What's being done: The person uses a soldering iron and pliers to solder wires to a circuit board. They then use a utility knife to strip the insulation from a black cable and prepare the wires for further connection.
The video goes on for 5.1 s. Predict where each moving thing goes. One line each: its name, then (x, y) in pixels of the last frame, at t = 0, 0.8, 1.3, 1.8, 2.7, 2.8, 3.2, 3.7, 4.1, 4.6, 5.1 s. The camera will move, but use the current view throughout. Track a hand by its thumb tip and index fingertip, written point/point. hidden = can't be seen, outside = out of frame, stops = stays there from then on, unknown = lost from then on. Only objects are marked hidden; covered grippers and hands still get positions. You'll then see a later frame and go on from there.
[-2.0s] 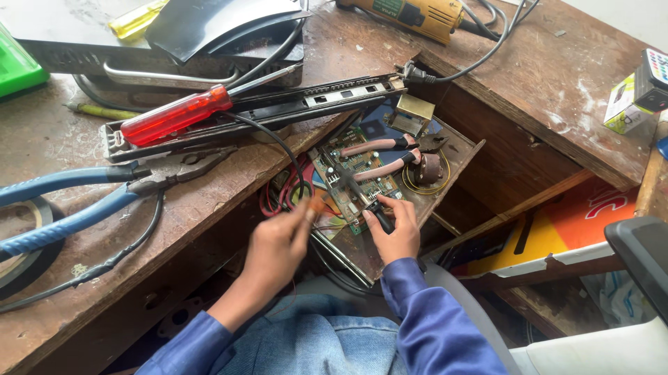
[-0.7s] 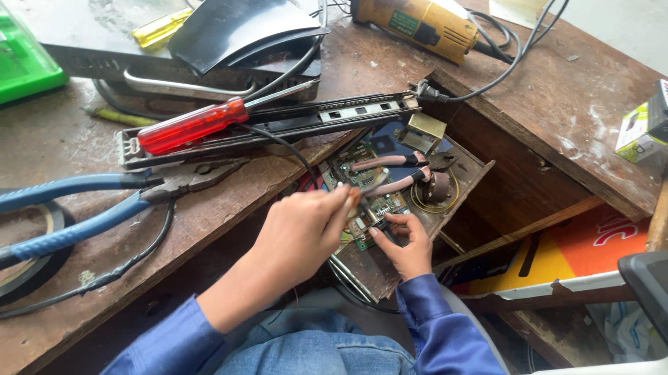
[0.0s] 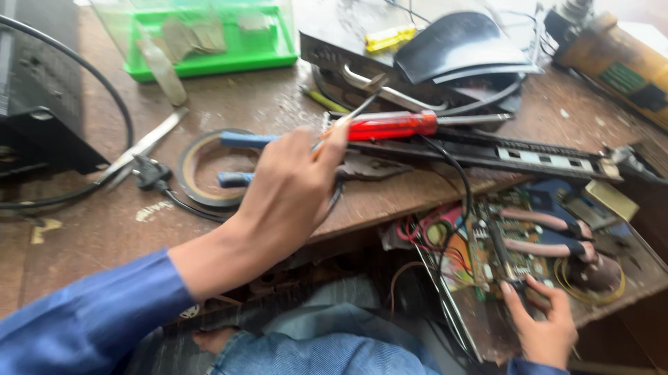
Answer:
small brush-like tool with orange handle and dark shaft: (342, 123) (264, 127) stops
short thin grey metal rod: hidden hidden hidden hidden hidden hidden hidden hidden hidden (486, 231) (501, 271)
left hand: (317, 173)/(336, 125) (261, 173)/(260, 125) (215, 179)/(205, 186) (71, 238)/(68, 214) unknown

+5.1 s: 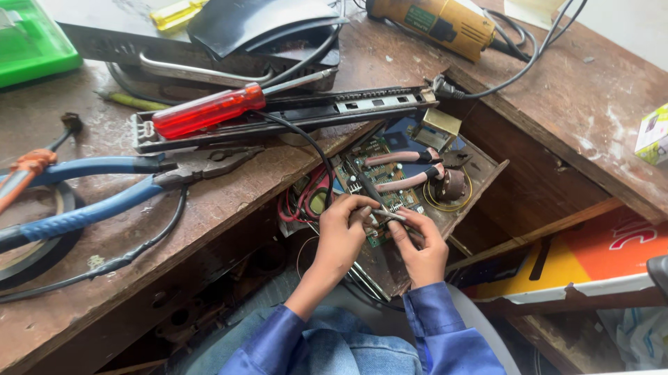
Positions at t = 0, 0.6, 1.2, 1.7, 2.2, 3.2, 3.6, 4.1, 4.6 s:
short thin grey metal rod: (388, 215) (389, 219) (398, 223) (413, 224) (403, 227) (392, 220) (387, 218) stops
left hand: (365, 213)/(376, 205) (368, 216)/(377, 200) (391, 268)/(414, 226) (376, 258)/(395, 210) (377, 226)/(376, 221) (366, 213)/(370, 207) (362, 209)/(365, 207) (362, 208)/(362, 211) (362, 209)/(362, 215)
right hand: (394, 226)/(401, 215) (407, 226)/(410, 221) (429, 221)/(420, 223) (431, 222)/(424, 224) (428, 224)/(422, 225) (410, 231)/(418, 222) (407, 233)/(412, 224) stops

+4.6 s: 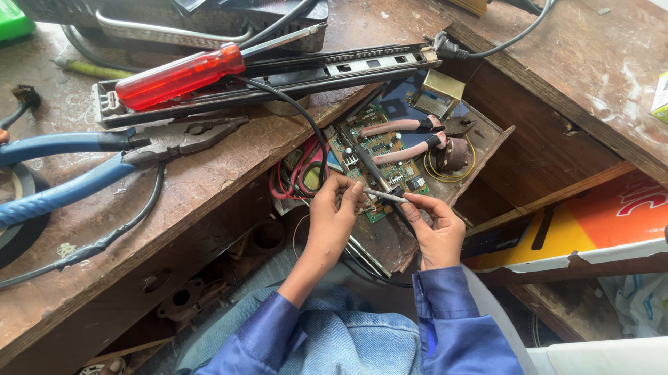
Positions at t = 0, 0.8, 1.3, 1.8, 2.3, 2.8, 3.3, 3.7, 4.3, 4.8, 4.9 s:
left hand: (359, 184)/(359, 190) (363, 185)/(362, 191) (363, 191)/(362, 188) (364, 185)/(362, 194) (366, 194)/(365, 190) (369, 190)/(368, 187) (368, 192)/(367, 184) (370, 193)/(369, 181) (372, 196)/(372, 181) (372, 195)/(369, 182) (362, 191)/(356, 175)

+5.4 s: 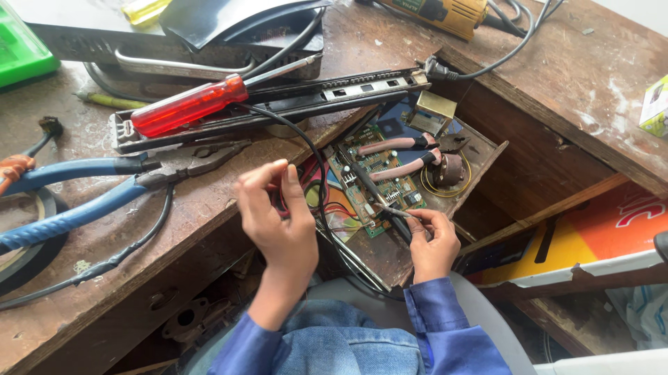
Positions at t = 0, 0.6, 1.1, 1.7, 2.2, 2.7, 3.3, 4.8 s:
small brush-like tool with orange handle and dark shaft: (19, 164) (4, 161) (358, 210) (366, 224) (363, 226) (376, 238) (368, 230) (369, 224)
left hand: (292, 171)/(281, 165) (35, 157)/(3, 153) (363, 232)/(350, 188) (360, 253)/(364, 226) (364, 257)/(362, 228) (374, 268)/(374, 236) (368, 263)/(368, 233) (368, 260)/(371, 231)

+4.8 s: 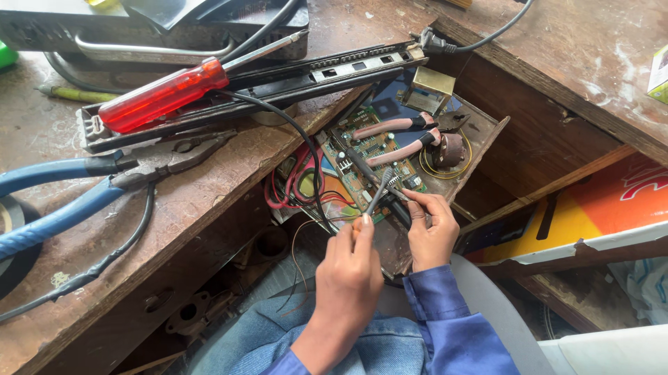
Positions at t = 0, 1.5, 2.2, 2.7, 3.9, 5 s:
small brush-like tool with orange handle and dark shaft: (367, 215) (382, 222) (382, 222) (376, 220) (370, 216) (380, 222)
left hand: (369, 250)/(370, 221) (381, 255)/(380, 223) stops
right hand: (408, 201)/(409, 192) (409, 200)/(412, 194) (409, 201)/(411, 195) (410, 202)/(410, 194) (413, 197)/(412, 198) (427, 193)/(413, 199)

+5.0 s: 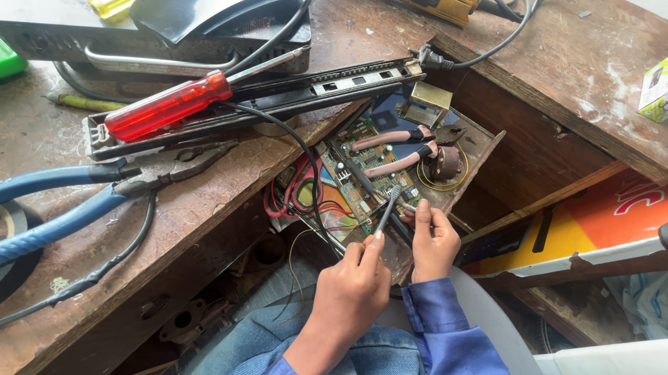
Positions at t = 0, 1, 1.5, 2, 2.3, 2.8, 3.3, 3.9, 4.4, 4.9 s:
short thin grey metal rod: (408, 207) (402, 209) stops
right hand: (424, 204)/(411, 210) (401, 216)/(408, 206) stops

